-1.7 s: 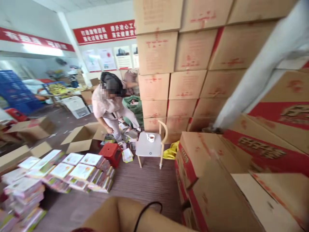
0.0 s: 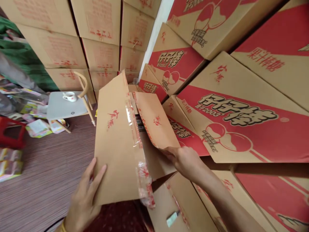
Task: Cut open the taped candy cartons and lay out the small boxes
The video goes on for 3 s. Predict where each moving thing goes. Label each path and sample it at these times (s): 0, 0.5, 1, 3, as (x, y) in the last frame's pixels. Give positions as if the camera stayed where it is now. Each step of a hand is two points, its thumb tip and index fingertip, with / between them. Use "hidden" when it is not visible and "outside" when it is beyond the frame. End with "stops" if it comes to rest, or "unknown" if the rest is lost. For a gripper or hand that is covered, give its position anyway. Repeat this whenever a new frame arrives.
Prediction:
brown cardboard candy carton with red print: (135, 142) (140, 144) (144, 146) (134, 118)
right hand: (170, 155)/(164, 153) (160, 195)/(155, 186) (181, 165)/(175, 157) (131, 91)/(134, 94)

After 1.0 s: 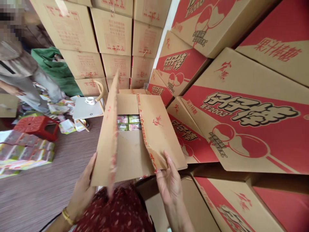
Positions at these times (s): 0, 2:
brown cardboard candy carton with red print: (138, 139) (137, 117)
right hand: (170, 159)/(167, 153) (135, 92)/(138, 96)

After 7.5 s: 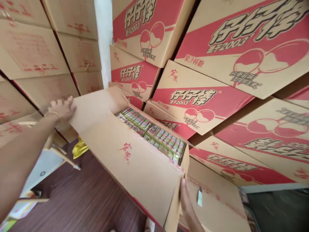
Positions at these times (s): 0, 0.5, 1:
left hand: (77, 106)/(69, 99) (92, 134)/(99, 137) (88, 119)/(89, 115)

